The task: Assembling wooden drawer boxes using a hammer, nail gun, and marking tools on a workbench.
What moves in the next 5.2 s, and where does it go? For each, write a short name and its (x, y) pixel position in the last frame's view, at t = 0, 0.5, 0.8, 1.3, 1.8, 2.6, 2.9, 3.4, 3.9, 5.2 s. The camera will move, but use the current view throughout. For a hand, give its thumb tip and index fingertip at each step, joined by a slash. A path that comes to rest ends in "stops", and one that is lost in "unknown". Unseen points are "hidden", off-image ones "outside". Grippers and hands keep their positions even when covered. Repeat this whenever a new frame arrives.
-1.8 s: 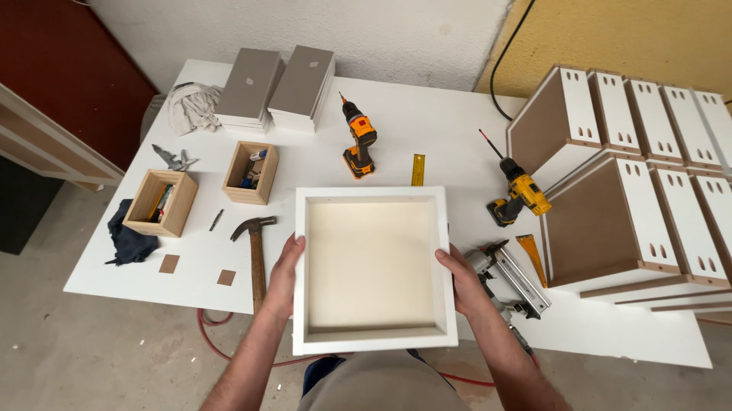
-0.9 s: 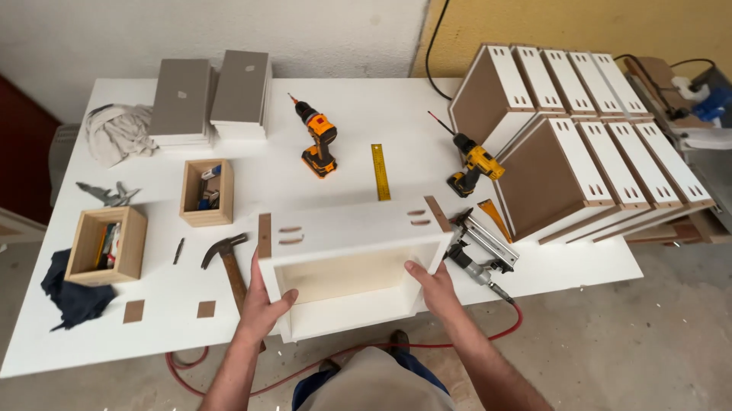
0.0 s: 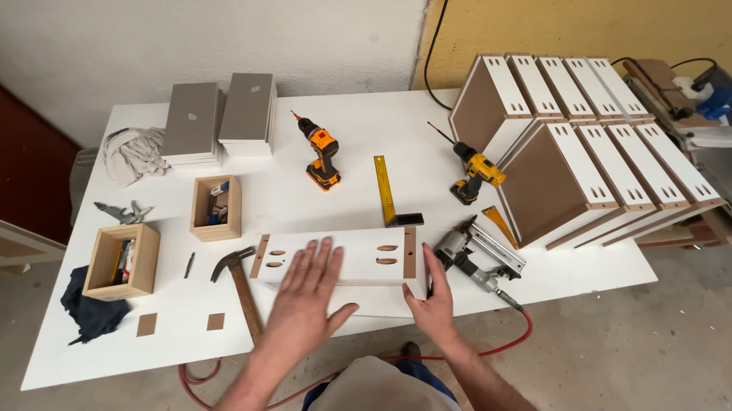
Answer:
white wooden drawer box: (337, 280) (341, 280) (350, 271) (366, 258) (391, 256) (386, 255) (362, 275) (344, 301) outside outside
left hand: (359, 304)/(343, 249) (402, 280)/(405, 250) (409, 241)/(418, 229) (426, 230)/(425, 210) (338, 241)/(346, 214) (331, 284)/(314, 254) (303, 277)/(280, 249) (290, 366)/(257, 344) outside unknown
right hand: (407, 285)/(426, 246) (409, 285)/(425, 247) (412, 276)/(419, 237) (423, 260)/(430, 227) (438, 254)/(443, 231) (435, 268)/(447, 248) (419, 251)/(418, 233) (386, 246)/(366, 231) outside unknown

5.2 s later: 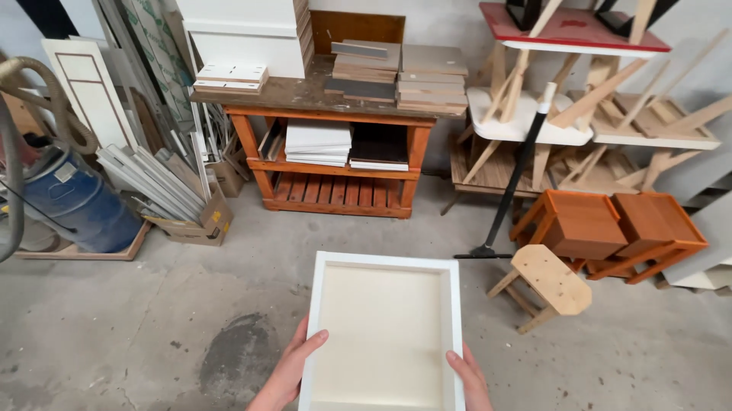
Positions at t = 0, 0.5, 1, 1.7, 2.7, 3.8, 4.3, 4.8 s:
white wooden drawer box: (384, 337) (387, 236) outside outside hidden hidden hidden hidden
left hand: (321, 334)/(320, 312) (341, 236)/(338, 223) (463, 373)/(486, 365) outside unknown
right hand: (449, 353)/(453, 339) (435, 258)/(441, 249) outside outside unknown

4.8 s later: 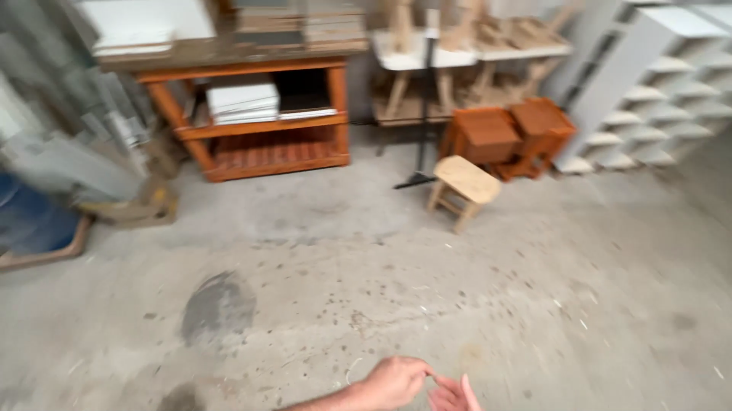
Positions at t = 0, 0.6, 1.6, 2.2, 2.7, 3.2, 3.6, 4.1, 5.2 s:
gray L-shaped marking guide strip: hidden outside outside (261, 82) (255, 201) (399, 293) (496, 408) outside outside
left hand: (424, 378)/(432, 371) (310, 174)/(325, 182) unknown
right hand: (451, 354)/(419, 358) (324, 218)/(317, 189) (273, 21)/(273, 20) unknown

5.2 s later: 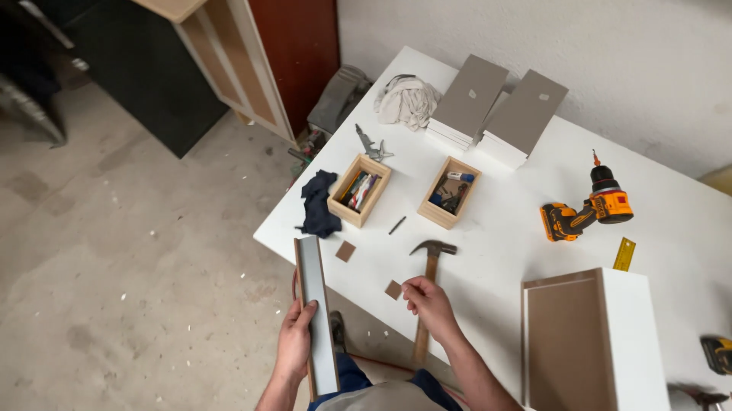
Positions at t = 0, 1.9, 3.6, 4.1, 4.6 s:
gray L-shaped marking guide strip: (316, 317) outside outside outside outside
left hand: (314, 303)/(319, 297) outside outside outside outside
right hand: (405, 287)/(404, 292) outside outside unknown

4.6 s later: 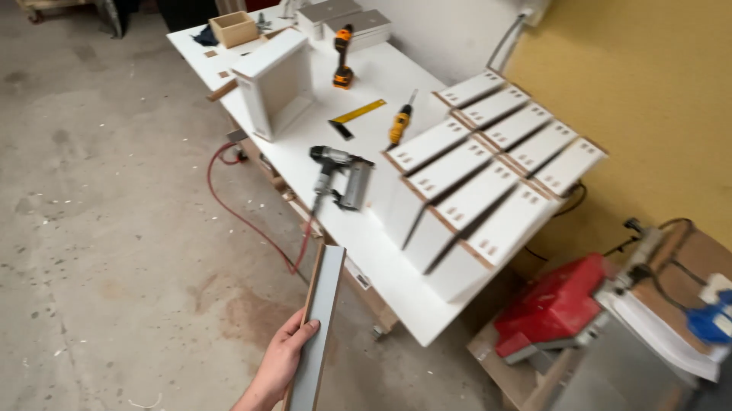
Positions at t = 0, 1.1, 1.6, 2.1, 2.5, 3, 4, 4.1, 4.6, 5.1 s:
gray L-shaped marking guide strip: (317, 328) hidden (314, 104) (254, 35) (264, 54) stops
purple pencil: hidden (516, 36) (541, 43) (463, 26) (365, 69) (256, 89) (282, 59) (283, 57) (284, 64) (281, 63)
right hand: (610, 352)/(605, 336) (520, 41)/(536, 23) (537, 55)/(549, 31) (452, 16)/(447, 29) (350, 67)/(351, 73) (256, 76)/(256, 78) (265, 56)/(268, 56) (266, 53)/(269, 53) (280, 56)/(279, 52) (279, 55)/(280, 51)

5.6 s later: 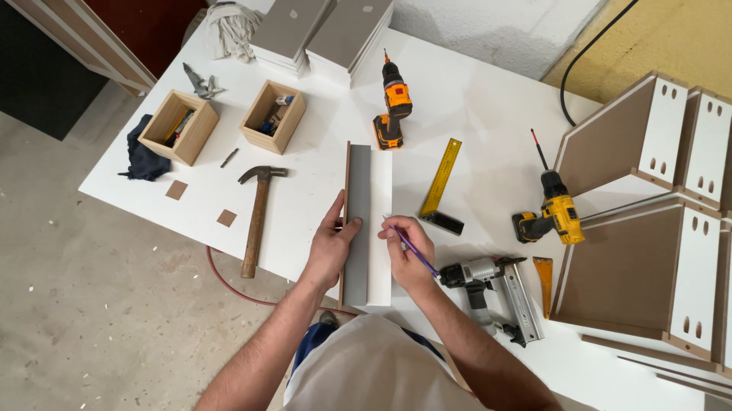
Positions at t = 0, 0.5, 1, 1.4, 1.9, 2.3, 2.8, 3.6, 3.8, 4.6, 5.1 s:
white wooden drawer box: (376, 228) (376, 228) (376, 228) (376, 228) (376, 228) (376, 228) (376, 228) (376, 228) (376, 228) (371, 231) (323, 223)
gray L-shaped marking guide strip: (357, 225) (357, 225) (357, 226) (356, 226) (356, 226) (355, 225) (356, 223) (324, 222) (289, 227) (304, 219) hidden
purple pencil: (414, 250) (408, 156) (401, 152) (398, 153) (394, 157) (392, 187) (391, 287) (446, 260) (420, 253) (405, 213) (372, 243)
left hand: (357, 220)/(344, 197) (357, 222)/(344, 201) (357, 222)/(344, 200) (357, 220)/(344, 198) (356, 221)/(344, 199) (356, 222)/(342, 198) (356, 221)/(343, 199) (323, 214)/(319, 194) (285, 223)/(277, 204) (333, 181)/(355, 189) (353, 201)/(368, 210)
right hand: (392, 227)/(387, 222) (387, 161)/(387, 155) (381, 156)/(381, 150) (380, 158)/(379, 152) (379, 159)/(378, 152) (376, 187)/(376, 179) (374, 282)/(373, 272) (428, 264)/(415, 274) (409, 267)/(403, 260) (381, 236)/(382, 222) (344, 273)/(351, 259)

